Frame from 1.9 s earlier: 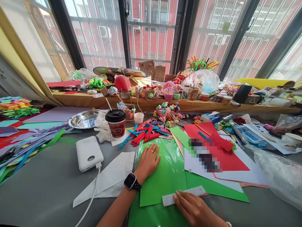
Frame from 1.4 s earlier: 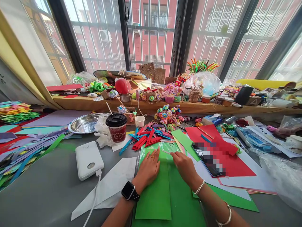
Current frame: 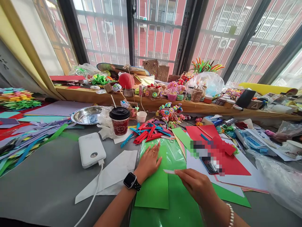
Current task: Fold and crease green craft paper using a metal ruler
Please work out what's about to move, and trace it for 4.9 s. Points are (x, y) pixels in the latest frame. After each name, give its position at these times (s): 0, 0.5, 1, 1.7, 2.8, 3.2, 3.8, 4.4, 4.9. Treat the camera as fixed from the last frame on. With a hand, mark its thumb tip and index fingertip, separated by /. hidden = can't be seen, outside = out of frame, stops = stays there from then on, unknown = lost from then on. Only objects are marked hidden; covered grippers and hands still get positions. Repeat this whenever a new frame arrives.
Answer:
green craft paper sheet: (153, 183) (154, 183) (154, 182) (158, 181) (169, 139) (169, 141) (177, 147) (168, 141) (172, 130)
metal ruler: (178, 173) (188, 214) (185, 162) (181, 148) (188, 151) stops
left hand: (160, 158)/(161, 144) (160, 157)/(166, 151) (163, 159)/(167, 158) (157, 163)/(162, 158) (162, 137)/(160, 139) (171, 138)/(163, 127) (187, 150)/(181, 138) (166, 137)/(164, 131) (165, 133)/(160, 124)
right hand: (181, 176)/(173, 175) (182, 214)/(178, 219) (180, 151)/(177, 151) (177, 140)/(176, 137) (180, 136)/(178, 139) (179, 137)/(179, 140) (179, 139)/(177, 143) (183, 136)/(182, 140) (184, 117)/(190, 109)

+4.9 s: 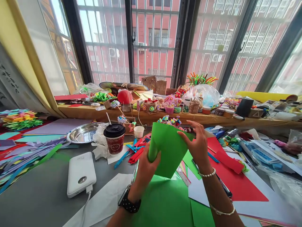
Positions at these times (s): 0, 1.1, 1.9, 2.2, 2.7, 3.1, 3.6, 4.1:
green craft paper sheet: (168, 148) (152, 154) (158, 180) (157, 181) stops
left hand: (161, 152)/(156, 141) (132, 154)/(133, 144) (145, 157)/(145, 155) stops
right hand: (180, 133)/(186, 124) (223, 190)/(217, 178) (215, 195)/(215, 184) stops

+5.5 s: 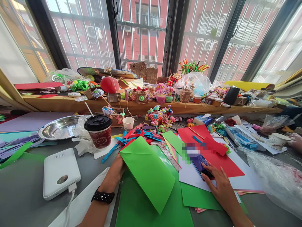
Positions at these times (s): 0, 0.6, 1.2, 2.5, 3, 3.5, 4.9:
green craft paper sheet: (149, 173) (137, 151) (150, 127) (152, 138) (152, 132) (145, 142) (153, 169)
left hand: (136, 150)/(136, 146) (124, 146)/(129, 138) (145, 125)/(149, 118) (147, 134)/(154, 130) (144, 131)/(150, 126) (138, 127)/(141, 126) (150, 129)/(149, 132)
right hand: (203, 176)/(203, 167) (145, 163)/(149, 142) (152, 128)/(154, 111) (160, 123)/(153, 120) (161, 122)/(154, 119) (163, 128)/(157, 132) (162, 135)/(158, 136)

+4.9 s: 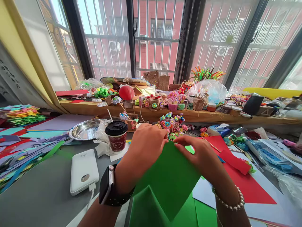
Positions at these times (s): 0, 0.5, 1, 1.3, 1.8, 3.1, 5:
green craft paper sheet: (169, 180) (180, 167) (183, 161) (181, 165) (167, 194) (167, 200) (173, 203)
black smartphone: (216, 172) (216, 172) (216, 172) (216, 172) (216, 172) (207, 166) hidden
left hand: (165, 138)/(164, 141) (169, 138)/(170, 139) (170, 139)/(173, 139) (170, 141)/(172, 140) (163, 147)/(165, 150) (182, 164)/(182, 160) unknown
right hand: (177, 145)/(174, 145) (180, 137)/(175, 138) (184, 135)/(174, 135) (182, 137)/(174, 138) (203, 145)/(196, 148) (213, 167)/(221, 161) (186, 182)/(184, 173)

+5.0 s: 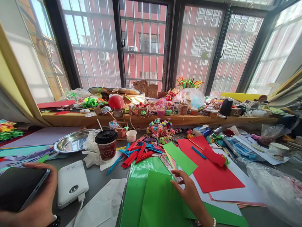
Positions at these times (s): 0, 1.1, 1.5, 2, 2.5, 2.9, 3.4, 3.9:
green craft paper sheet: (161, 201) (158, 190) (160, 189) (156, 187) (155, 175) (155, 170) (162, 171) (160, 179)
right hand: (173, 180)/(171, 173) (157, 164)/(162, 168) (161, 162)/(163, 165) (166, 156)/(172, 163) (163, 159)/(168, 166) (163, 161)/(169, 167) (163, 159)/(168, 163) (153, 168)/(160, 167)

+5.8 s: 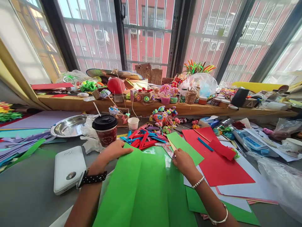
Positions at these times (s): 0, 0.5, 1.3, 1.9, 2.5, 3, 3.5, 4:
green craft paper sheet: (139, 188) (148, 187) (155, 183) (153, 184) (152, 182) (152, 182) (152, 182) (149, 179)
metal ruler: (170, 152) (178, 145) (171, 150) (168, 169) (166, 170) (162, 170) (160, 172) (159, 172)
left hand: (134, 146)/(124, 148) (147, 149)/(146, 152) (147, 148)/(147, 151) (148, 149)/(147, 151) (148, 149)/(147, 152) (148, 150)/(146, 152) (148, 149)/(146, 152) (145, 154)/(143, 152)
right hand: (176, 160)/(173, 158) (178, 148)/(176, 148) (170, 153)/(165, 148) (164, 160)/(166, 152) (165, 168)/(163, 153) (158, 174)/(157, 156) (159, 169)/(157, 156) (159, 170)/(156, 158)

